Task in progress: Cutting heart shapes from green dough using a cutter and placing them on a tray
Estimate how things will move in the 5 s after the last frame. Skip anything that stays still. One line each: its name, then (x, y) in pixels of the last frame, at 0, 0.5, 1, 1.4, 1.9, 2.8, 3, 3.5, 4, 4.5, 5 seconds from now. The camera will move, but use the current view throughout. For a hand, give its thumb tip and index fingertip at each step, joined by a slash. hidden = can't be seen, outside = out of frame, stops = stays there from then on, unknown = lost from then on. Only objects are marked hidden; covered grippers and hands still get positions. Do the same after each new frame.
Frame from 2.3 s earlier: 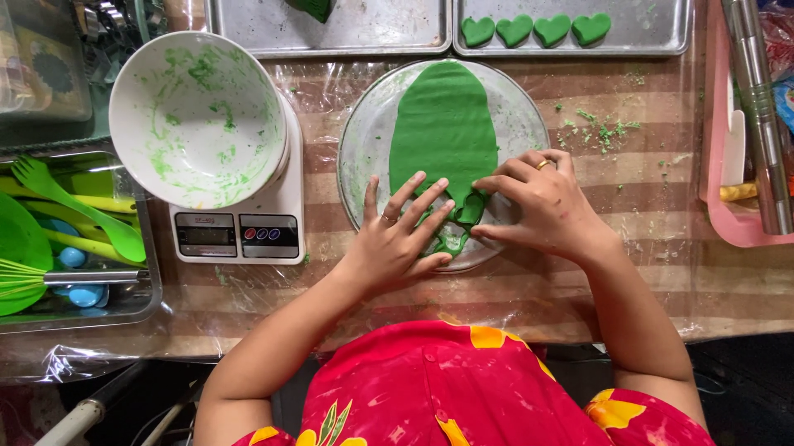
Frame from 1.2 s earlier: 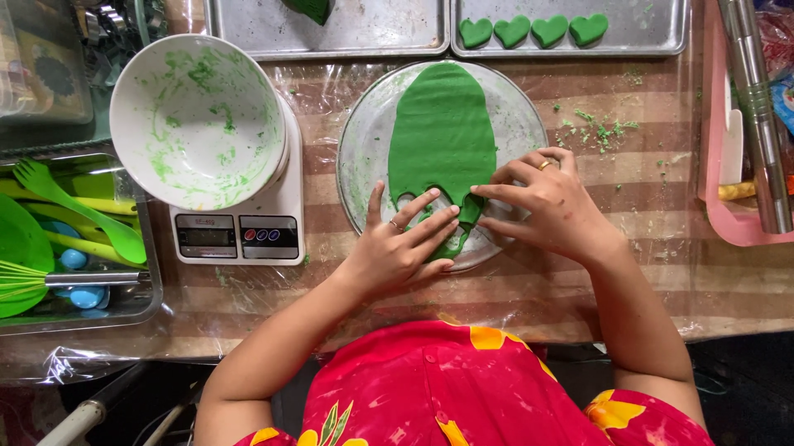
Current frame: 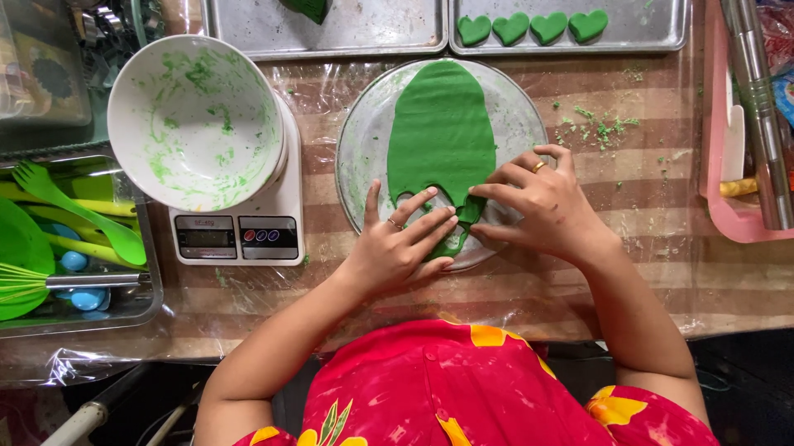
left hand: (453, 256)/(453, 222) (445, 247)/(445, 223) (454, 256)/(459, 222) (459, 255)/(460, 220) (462, 258)/(462, 225) (471, 259)/(463, 231) (471, 261)/(465, 231) (469, 257)/(462, 230) (469, 267)/(467, 231) stops
right hand: (472, 223)/(478, 191) (470, 223)/(481, 192) (479, 218)/(484, 199) (475, 216)/(482, 199) (484, 212)/(490, 199) (483, 209)/(492, 197) (485, 208)/(495, 199) stops

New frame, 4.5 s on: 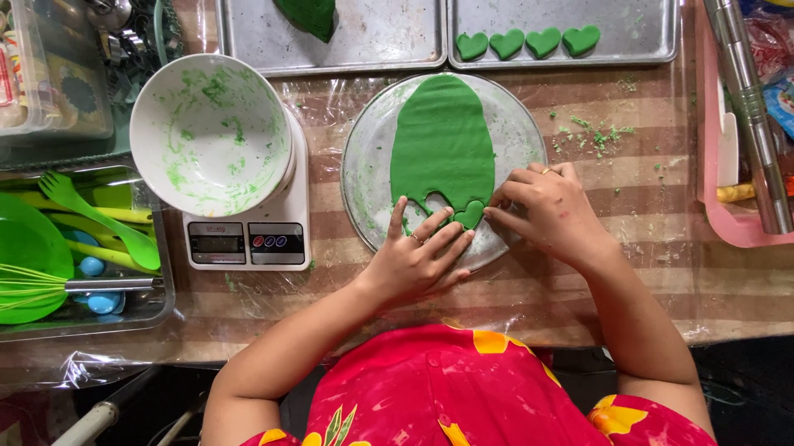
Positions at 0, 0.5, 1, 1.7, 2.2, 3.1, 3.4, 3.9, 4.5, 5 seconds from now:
left hand: (469, 268)/(467, 236) (468, 268)/(465, 238) (471, 269)/(467, 236) (471, 272)/(467, 236) (465, 266)/(468, 227) (437, 229)/(434, 191) stops
right hand: (487, 214)/(496, 207) (489, 213)/(497, 206) (487, 214)/(499, 207) (490, 209)/(504, 204) (491, 209)/(502, 203) (461, 228)/(456, 218) (467, 226)/(455, 213) (465, 227)/(455, 211) stops

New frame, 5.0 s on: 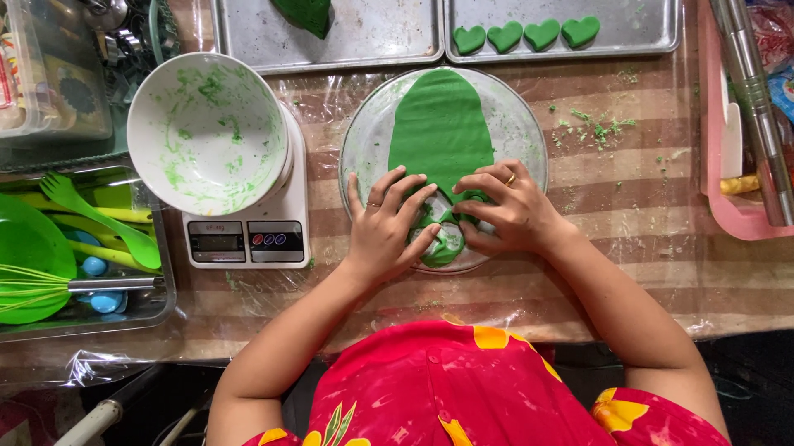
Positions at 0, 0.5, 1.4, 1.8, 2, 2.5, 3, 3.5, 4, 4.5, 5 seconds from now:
heart-shaped metal cutter: (469, 206) (468, 206) (467, 203) (468, 202) (467, 203) (467, 205) (467, 210) (467, 208) (469, 208) (453, 229) (443, 233)
green dough heart: (469, 204) (469, 206) (468, 203) (469, 202) (468, 203) (468, 205) (468, 212) (468, 208) (470, 209) (454, 229) (444, 233)
left hand: (437, 223)/(433, 188) (436, 225)/(433, 188) (438, 225)/(434, 187) (437, 225)/(433, 188) (438, 224)/(434, 189) (437, 225)/(433, 188) (436, 224)/(433, 189) (437, 225)/(433, 189) (438, 225)/(434, 190) (436, 249)/(440, 200) (436, 241)/(436, 198)
right hand: (459, 219)/(458, 210) (461, 218)/(459, 208) (458, 219)/(456, 210) (461, 221)/(458, 210) (461, 221)/(458, 209) (462, 216)/(462, 209) (472, 229)/(463, 207) (471, 225)/(481, 219) (477, 223)/(487, 221) (457, 241)/(467, 254) (432, 249)/(440, 218)

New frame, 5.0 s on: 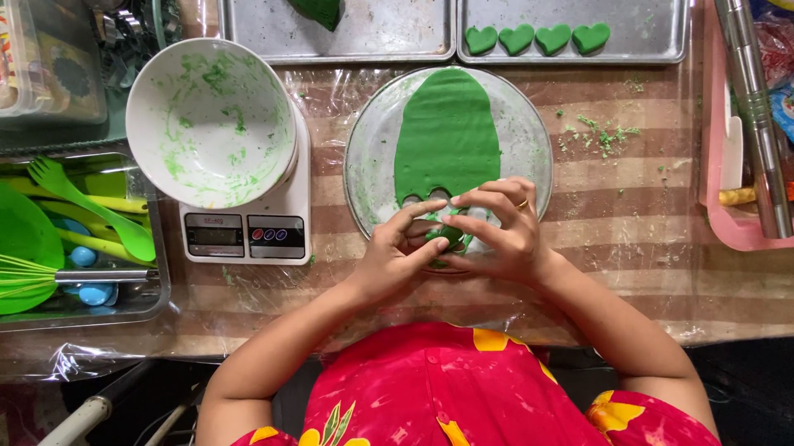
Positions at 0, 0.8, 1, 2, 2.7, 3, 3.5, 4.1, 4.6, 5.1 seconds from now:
green dough heart: (449, 234) (443, 241) (447, 238) (412, 196) (444, 236) (444, 240) (452, 237) stops
left hand: (441, 242)/(444, 198) (446, 249)/(453, 208) (447, 259)/(447, 203) (419, 214)/(409, 171) (445, 251)/(442, 194) (440, 248)/(443, 210) (442, 247)/(442, 212) (443, 246)/(445, 218) (449, 242)/(451, 224) (448, 242)/(450, 228)
right hand: (439, 250)/(448, 219) (431, 252)/(444, 238) (442, 256)/(452, 242) (453, 239)/(464, 198) (451, 244)/(457, 225) stops

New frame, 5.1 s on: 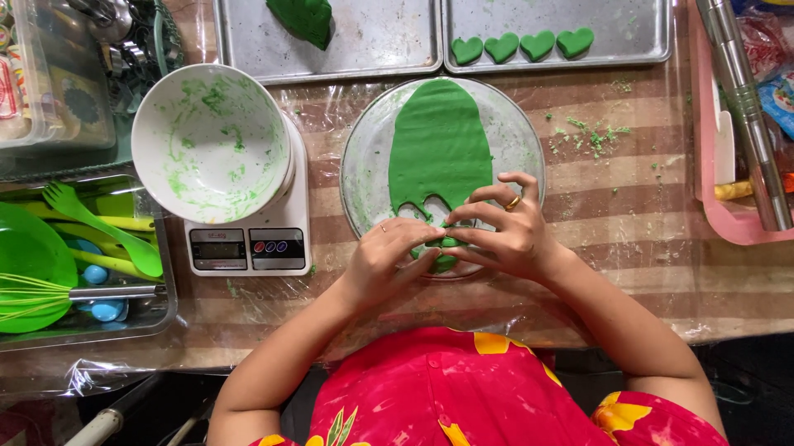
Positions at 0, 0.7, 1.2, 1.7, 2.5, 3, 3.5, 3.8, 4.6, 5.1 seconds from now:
left hand: (439, 249)/(440, 235) (441, 255)/(443, 216) (439, 256)/(441, 220) (440, 253)/(441, 221) (438, 254)/(439, 227) (441, 255)/(438, 245) (440, 253)/(441, 243) (442, 251)/(443, 241) stops

